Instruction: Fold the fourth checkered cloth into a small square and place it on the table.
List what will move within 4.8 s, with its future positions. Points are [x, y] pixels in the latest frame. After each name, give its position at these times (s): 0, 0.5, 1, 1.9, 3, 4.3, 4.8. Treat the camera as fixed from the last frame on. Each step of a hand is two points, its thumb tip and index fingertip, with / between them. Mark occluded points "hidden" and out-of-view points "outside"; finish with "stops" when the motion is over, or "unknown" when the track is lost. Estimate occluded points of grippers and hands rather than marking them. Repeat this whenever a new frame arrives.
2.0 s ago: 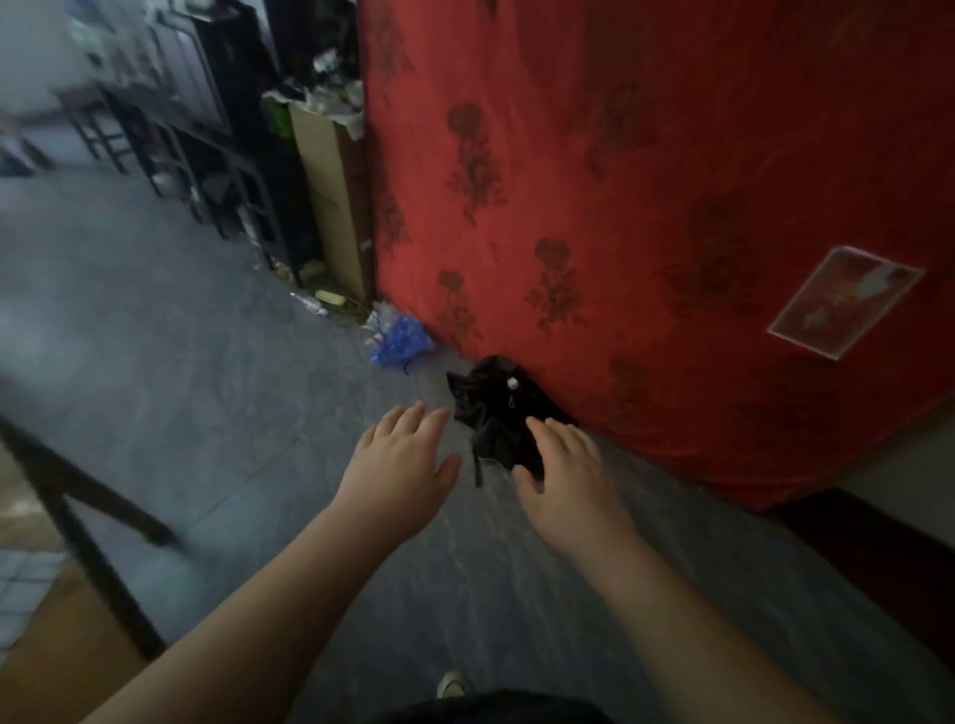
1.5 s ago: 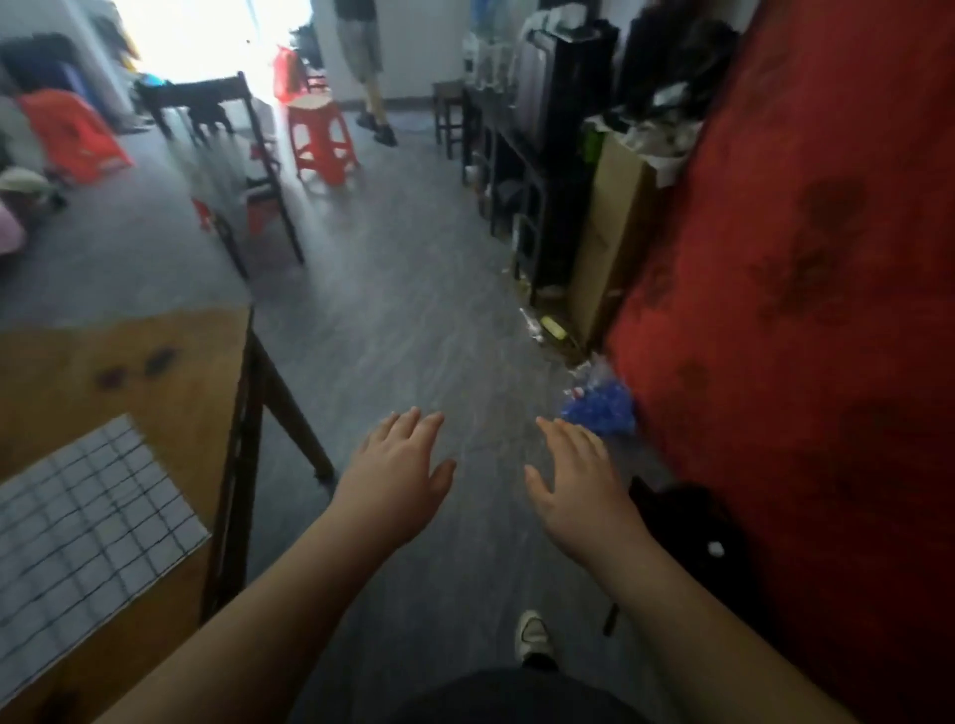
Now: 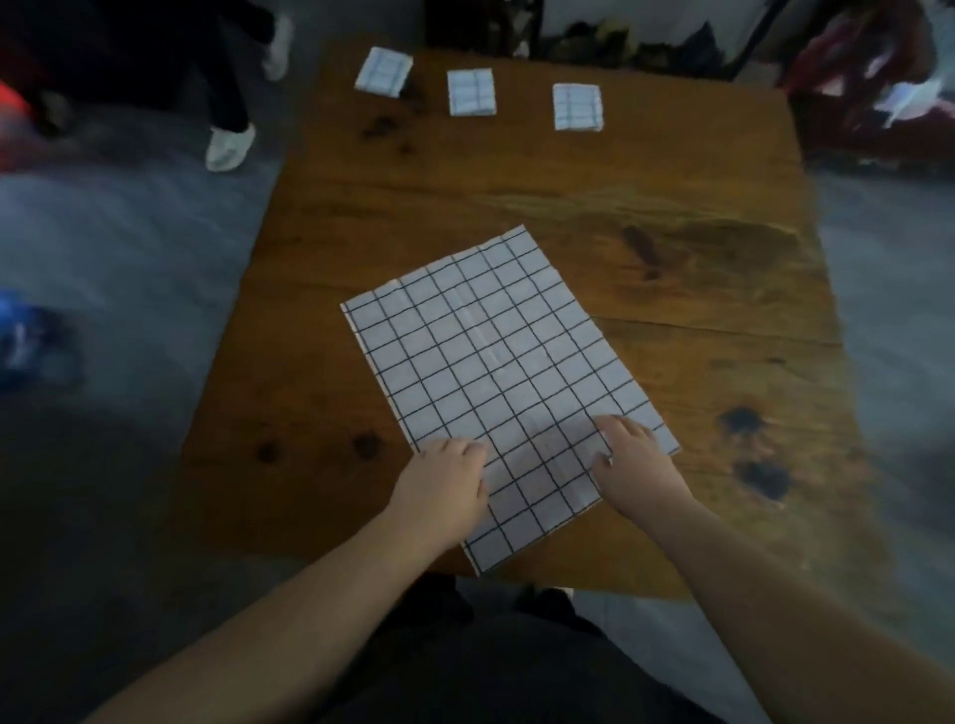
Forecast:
white checkered cloth: [504, 381] [523, 399] [519, 432] [495, 464] [503, 423] [500, 418] [494, 415]
left hand: [482, 474]/[483, 448] [492, 546]/[487, 500] [417, 562]/[427, 518] [378, 591]/[395, 585] [420, 352]/[425, 343] [449, 521]/[459, 467] [441, 507]/[456, 477]
right hand: [602, 453]/[596, 417] [629, 484]/[611, 458] [594, 570]/[581, 534] [587, 627]/[575, 617] [607, 382]/[602, 386] [509, 536]/[503, 486] [518, 511]/[511, 480]

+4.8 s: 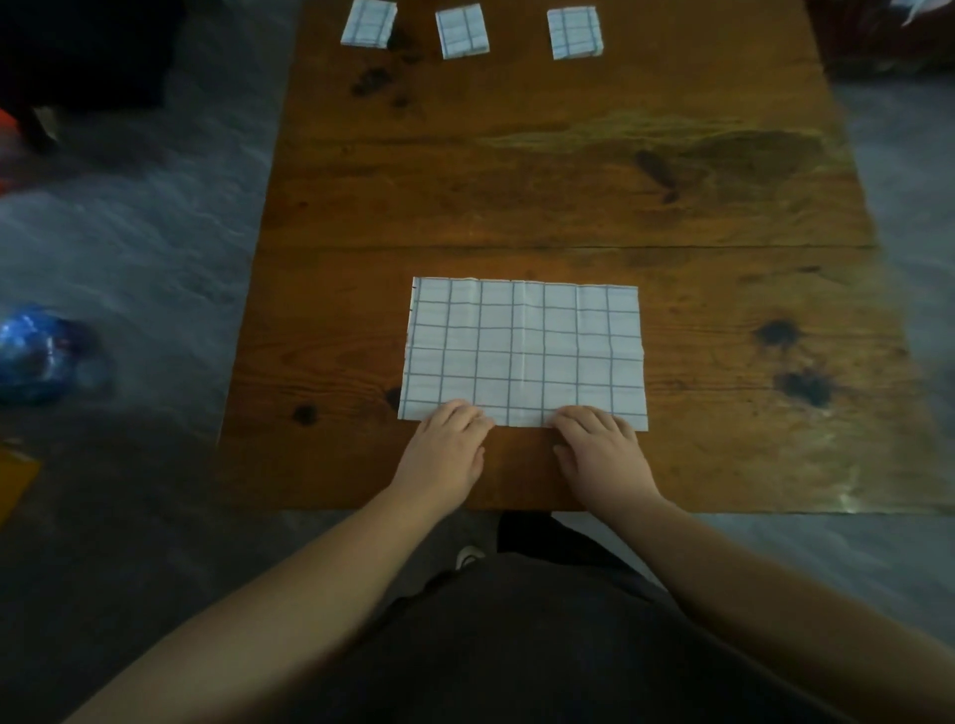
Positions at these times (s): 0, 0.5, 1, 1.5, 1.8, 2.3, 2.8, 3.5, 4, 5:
white checkered cloth: [525, 352] [528, 349] [527, 342] [477, 374] hidden hidden hidden hidden hidden hidden
left hand: [483, 445]/[494, 417] [515, 426]/[522, 408] [510, 371]/[513, 363] [477, 205]/[496, 203] unknown
right hand: [559, 442]/[549, 414] [559, 416]/[555, 413] [573, 371]/[568, 373] [571, 227]/[564, 214] unknown

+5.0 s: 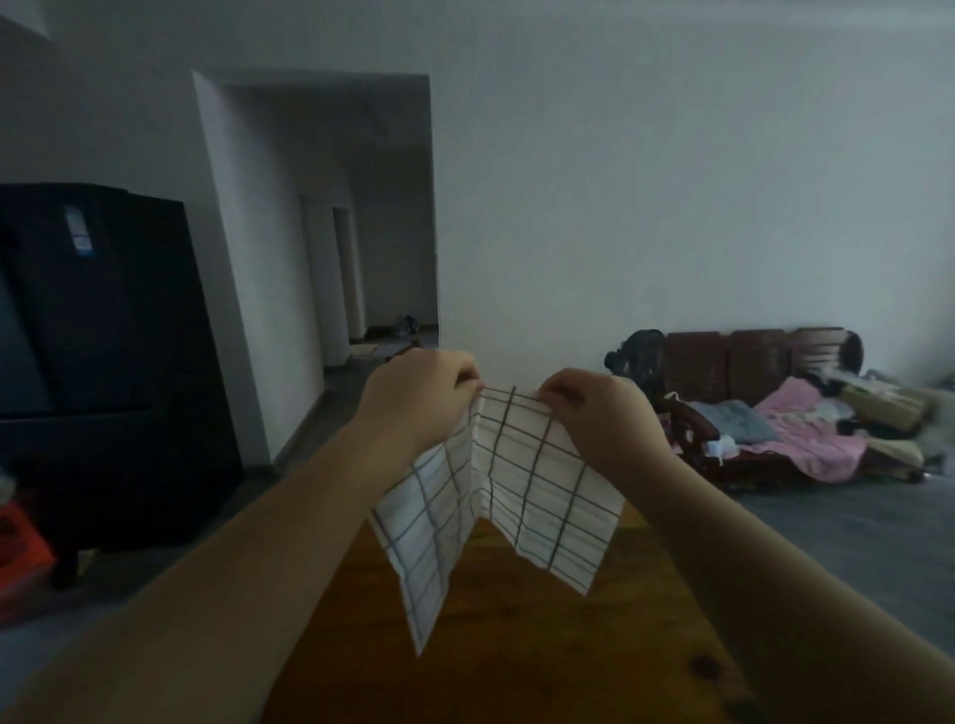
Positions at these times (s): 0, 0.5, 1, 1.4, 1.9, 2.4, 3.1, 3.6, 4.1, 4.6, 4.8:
white checkered cloth: [489, 470] [426, 430] [415, 493] [426, 555] [445, 532] [431, 534] [419, 543] [411, 535] [433, 558] [429, 537] [441, 541]
left hand: [480, 373]/[480, 380] [405, 353]/[410, 354] [403, 379]/[413, 376] [413, 406]/[419, 404] [396, 433]/[405, 429] [409, 431]/[412, 432] [378, 446]/[379, 440] [353, 456]/[356, 452] [434, 426]/[430, 419] [438, 408]/[439, 410] [436, 413]/[439, 416]
right hand: [547, 388]/[537, 390] [569, 405]/[562, 403] [446, 401]/[442, 387] [416, 414]/[416, 418] [448, 406]/[448, 419] [443, 402]/[436, 410] [453, 404]/[442, 414] [445, 404]/[431, 413] [433, 417]/[422, 428] [435, 424]/[425, 437] [439, 423]/[429, 436]

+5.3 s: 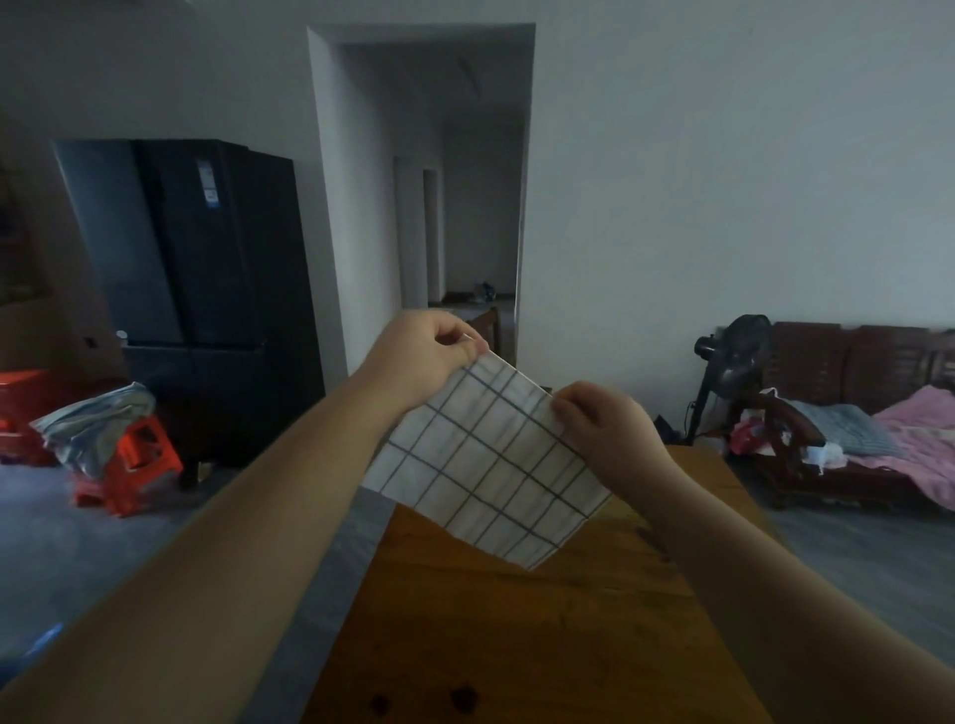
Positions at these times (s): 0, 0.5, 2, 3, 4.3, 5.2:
white checkered cloth: [485, 460] [441, 427] [487, 464] [476, 508] [461, 487] [440, 484]
left hand: [479, 340]/[489, 347] [430, 315]/[438, 318] [440, 355]/[447, 359] [491, 383]/[497, 389] [465, 360]/[477, 367] [453, 364]/[459, 368]
right hand: [558, 399]/[545, 408] [556, 412]/[544, 408] [596, 427]/[592, 404] [523, 425]/[512, 436] [541, 427]/[533, 444] [518, 441]/[509, 441]

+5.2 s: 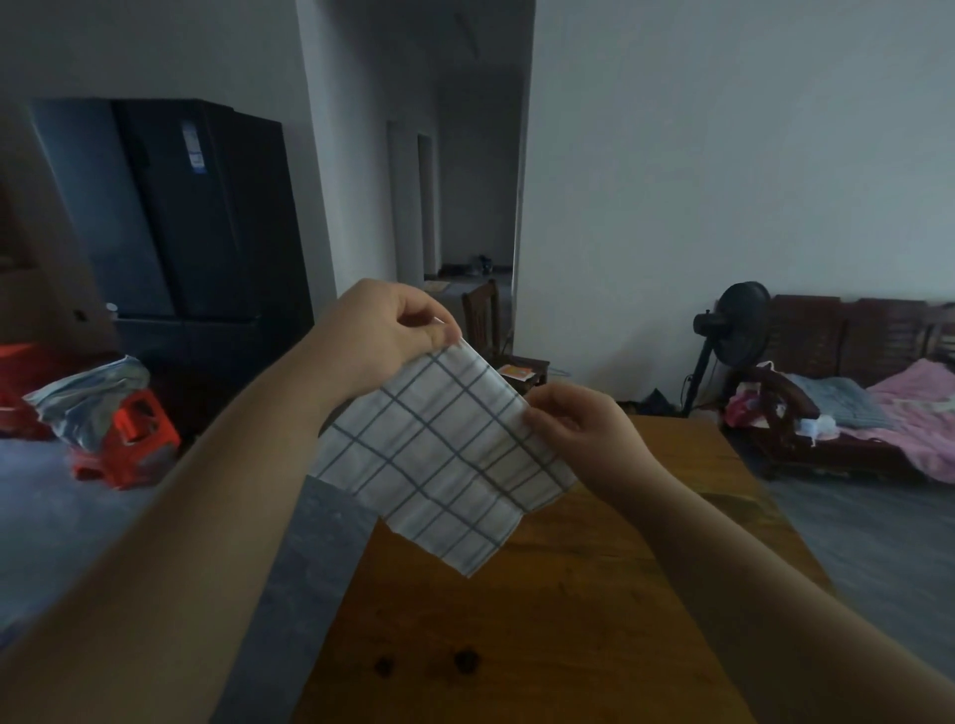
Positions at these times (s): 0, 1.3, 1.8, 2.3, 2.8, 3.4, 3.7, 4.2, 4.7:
white checkered cloth: [445, 455] [522, 511] [528, 504] [555, 504] [675, 504] [815, 496] [836, 542] [916, 476] [914, 498]
left hand: [457, 331]/[463, 335] [521, 418]/[534, 409] [518, 419]/[525, 416] [554, 443]/[555, 445] [638, 453]/[645, 457] [705, 446]/[707, 431] [839, 447]/[834, 446] [745, 477]/[753, 480] [850, 447]/[860, 441]
right hand: [523, 411]/[514, 412] [550, 434]/[544, 415] [553, 436]/[549, 433] [580, 433]/[578, 433] [695, 405]/[697, 409] [816, 415]/[823, 420] [842, 434]/[849, 439] [941, 388]/[932, 393] [952, 404]/[947, 408]

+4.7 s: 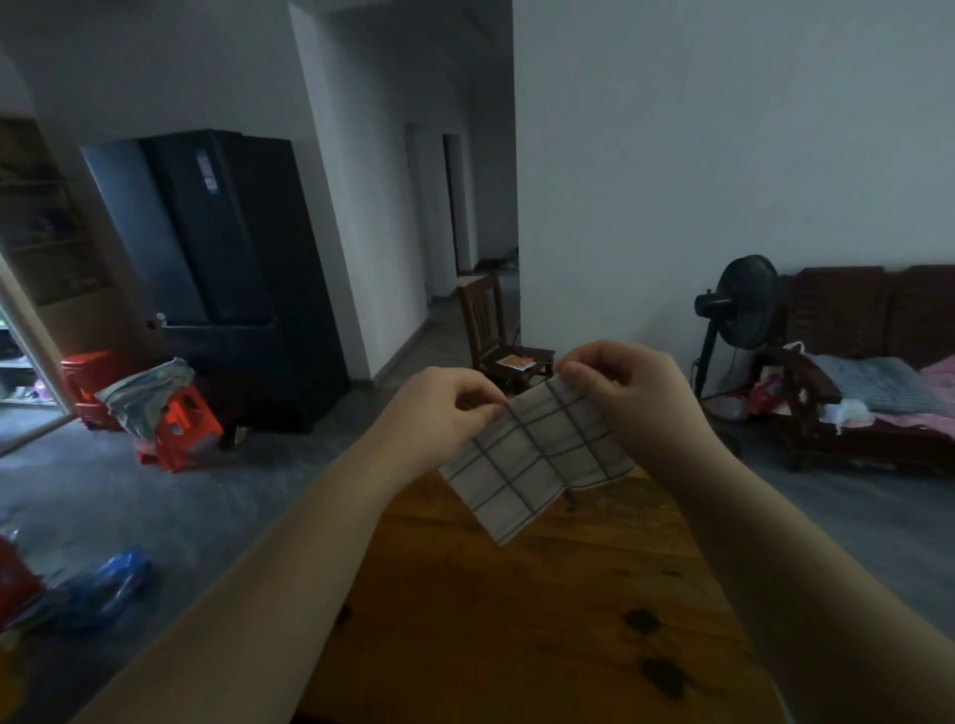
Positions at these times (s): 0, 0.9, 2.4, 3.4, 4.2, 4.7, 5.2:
white checkered cloth: [537, 452] [531, 443] [544, 439] [513, 435] [372, 508] [20, 629] outside
left hand: [504, 408]/[516, 402] [513, 375]/[524, 371] [499, 401]/[507, 397] [504, 358]/[504, 363] [360, 439]/[361, 447] outside/[9, 566] outside
right hand: [564, 363]/[556, 367] [525, 390]/[524, 391] [547, 387]/[536, 392] [547, 413]/[536, 417] [376, 462]/[368, 472] [75, 550]/[69, 551] outside

